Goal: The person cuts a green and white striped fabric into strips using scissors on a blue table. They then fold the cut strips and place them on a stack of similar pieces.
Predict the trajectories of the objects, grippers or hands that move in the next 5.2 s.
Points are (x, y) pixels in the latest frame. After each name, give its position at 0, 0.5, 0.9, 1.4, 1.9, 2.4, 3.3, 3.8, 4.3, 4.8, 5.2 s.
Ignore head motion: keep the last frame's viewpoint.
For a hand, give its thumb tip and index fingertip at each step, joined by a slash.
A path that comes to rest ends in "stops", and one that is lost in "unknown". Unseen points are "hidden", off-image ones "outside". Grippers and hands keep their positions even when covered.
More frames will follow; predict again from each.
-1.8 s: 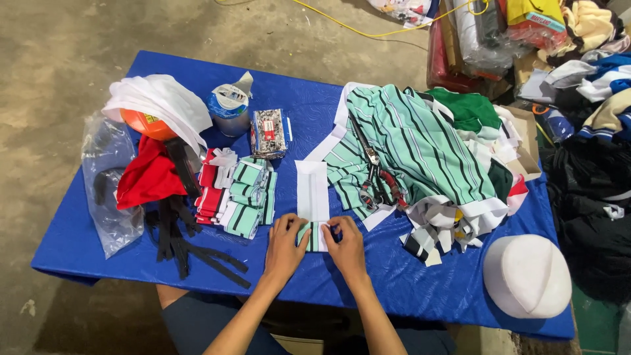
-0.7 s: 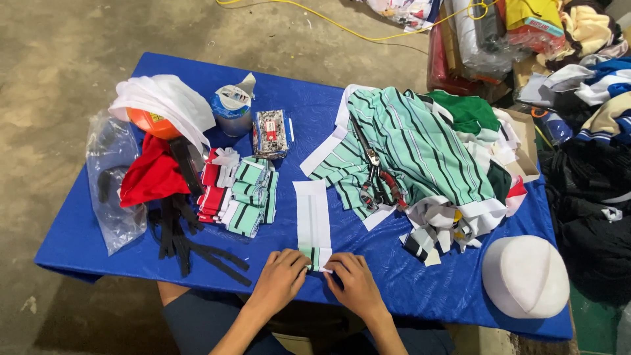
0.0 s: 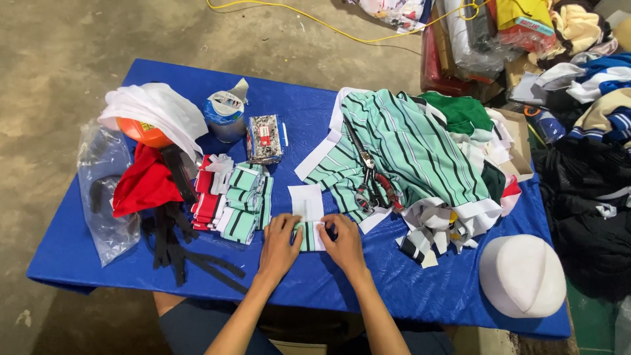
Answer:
small green and white striped fabric strip: (309, 223) (308, 218) (310, 228) (311, 227) (310, 227) (310, 229) (310, 244) (312, 243) (313, 246) (310, 239) (294, 205)
left hand: (299, 228)/(302, 221) (304, 252)/(305, 243) (303, 257)/(306, 253) (305, 238)/(309, 233) (301, 222)/(300, 212) (303, 251)/(307, 243) (301, 235)/(304, 233) (308, 243)/(307, 232) (306, 249)/(309, 239) (302, 234)/(298, 227) (287, 230)/(282, 218)
right hand: (319, 227)/(322, 223) (321, 252)/(321, 239) (322, 257)/(321, 252) (322, 237)/(321, 233) (322, 224)/(325, 219) (321, 251)/(319, 242) (322, 235)/(324, 233) (321, 239)/(324, 234) (317, 250)/(319, 244) (314, 239)/(315, 236) (298, 203)/(302, 200)

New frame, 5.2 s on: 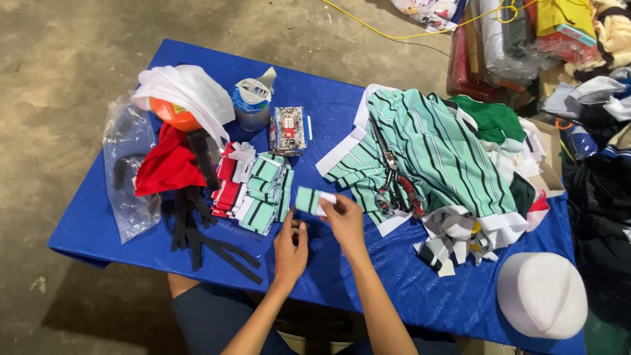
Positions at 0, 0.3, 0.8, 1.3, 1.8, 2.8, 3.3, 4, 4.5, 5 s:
small green and white striped fabric strip: (314, 202) (273, 169) (267, 166) (269, 168) (291, 159) (266, 169) stops
left hand: (305, 227)/(300, 214) (309, 232)/(311, 227) (311, 229)/(314, 231) (312, 229)/(315, 233) (311, 228)/(315, 230) (314, 236)/(314, 238) (318, 230)/(319, 232) (360, 197)/(364, 183) (349, 191)/(348, 178) (370, 189)/(349, 165)
right hand: (318, 200)/(321, 198) (279, 170)/(286, 168) (274, 166)/(280, 165) (278, 172)/(290, 166) (294, 166)/(301, 164) (276, 169)/(279, 178) (346, 197)/(347, 198) (387, 212)/(400, 203) (388, 213)/(402, 208) (382, 205)/(394, 208)

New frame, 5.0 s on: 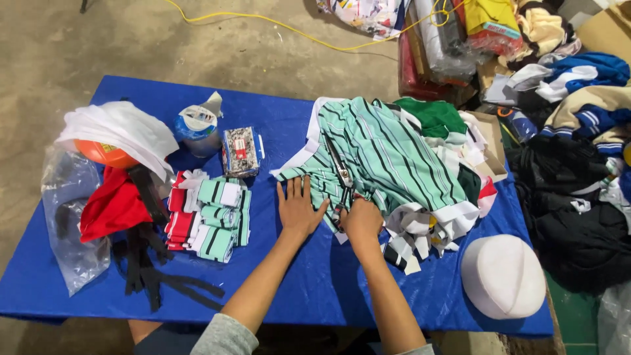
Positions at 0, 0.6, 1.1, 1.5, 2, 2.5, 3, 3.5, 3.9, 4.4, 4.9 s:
large scissors with cloth-wrapped handles: (345, 178) (345, 193) (355, 162) (344, 160) (354, 163) (344, 162) (341, 164) (340, 162) (343, 161) (340, 163) (345, 163)
large green and white striped fabric: (378, 161) (371, 158) (368, 160) (365, 162) (366, 163) (371, 163) (370, 166) (369, 166) (366, 163) stops
left hand: (329, 197)/(307, 176) (308, 166)/(287, 140) (327, 258)/(321, 222) (312, 207)/(309, 202) (312, 185)/(302, 170) (316, 188)/(297, 171) (297, 185)/(295, 171) (299, 145)/(292, 131) (313, 161)/(304, 144) (315, 154)/(301, 138) (315, 164)/(305, 147)
right hand: (345, 211)/(357, 212) (334, 217)/(344, 225) (333, 197)/(338, 190) (331, 188)/(333, 187) (329, 196)/(329, 194) (330, 200)/(329, 197) stops

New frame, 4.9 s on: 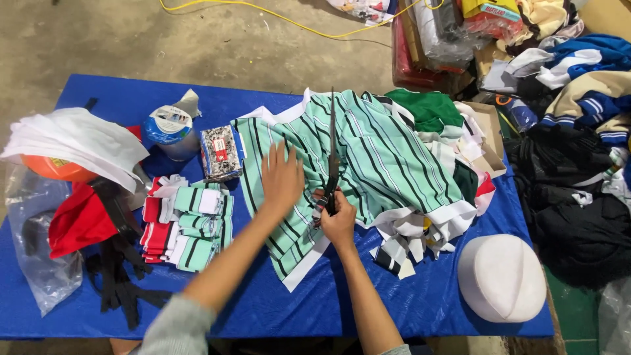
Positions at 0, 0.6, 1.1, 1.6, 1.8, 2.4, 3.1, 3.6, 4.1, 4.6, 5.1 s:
large scissors with cloth-wrapped handles: (333, 165) (362, 185) (355, 185) (357, 177) (349, 186) (309, 260) (302, 274) (297, 280) stops
left hand: (301, 167)/(291, 148) (305, 223)/(292, 199) (313, 209)/(300, 176) (312, 191)/(302, 163) (288, 209)/(273, 196) (270, 207)/(265, 202) (276, 220)/(275, 208) (281, 227)/(278, 220) (282, 232)/(276, 219) stops
right hand: (321, 204)/(321, 199) (345, 227)/(342, 216) (326, 222)/(328, 214) (338, 196)/(331, 207) (346, 198)/(342, 218) (331, 281)/(315, 308) (319, 294)/(305, 324) (296, 307)/(307, 334) (300, 302)/(306, 333) (294, 306)/(305, 339) (292, 307)/(305, 337)

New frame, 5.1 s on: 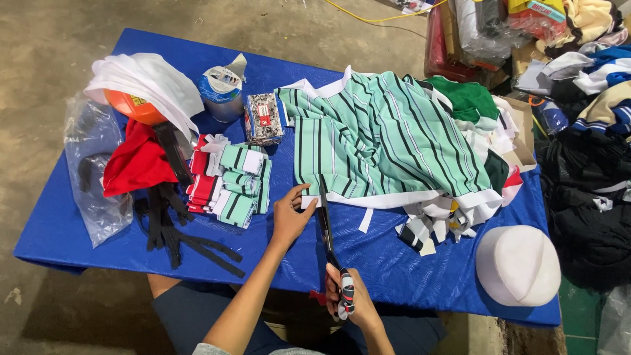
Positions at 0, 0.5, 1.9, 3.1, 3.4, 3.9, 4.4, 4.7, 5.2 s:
large scissors with cloth-wrapped handles: (327, 242) (328, 241) (328, 232) (327, 227) (327, 223) (326, 223) (339, 236) (357, 244) (337, 251)
left hand: (315, 201)/(310, 185) (315, 201)/(311, 185) (316, 201)/(312, 186) (317, 202)/(312, 186) (318, 203)/(313, 186) (317, 202)/(312, 185) (307, 198)/(304, 183) (318, 211)/(319, 194) (309, 191)/(298, 189)
right hand: (324, 264)/(333, 292) (325, 263)/(334, 291) (326, 252)/(336, 282) (324, 249)/(334, 277) (329, 245)/(334, 274) (323, 243)/(334, 274) (350, 260)/(356, 285) (368, 267)/(376, 293) (351, 272)/(359, 302)

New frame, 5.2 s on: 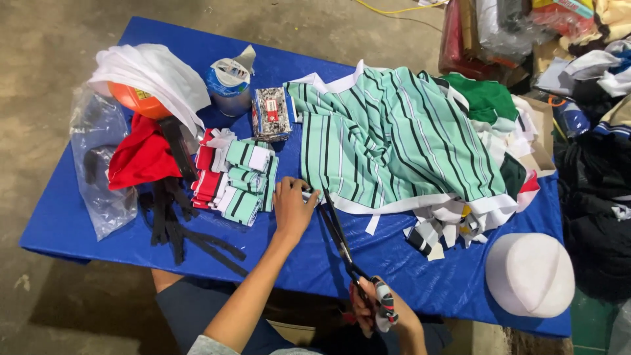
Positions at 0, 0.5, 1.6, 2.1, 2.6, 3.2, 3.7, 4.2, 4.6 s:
large scissors with cloth-wrapped handles: (344, 252) (337, 241) (329, 224) stops
left hand: (317, 189)/(305, 186) (311, 181)/(310, 167) (311, 187)/(307, 167) (313, 195)/(313, 179) (316, 198)/(315, 184) stops
right hand: (358, 275)/(365, 305) (352, 262)/(348, 286) (335, 240)/(330, 267) (328, 246)/(334, 278) (327, 249)/(330, 277) (330, 247)/(333, 277) (326, 246)/(332, 277) stops

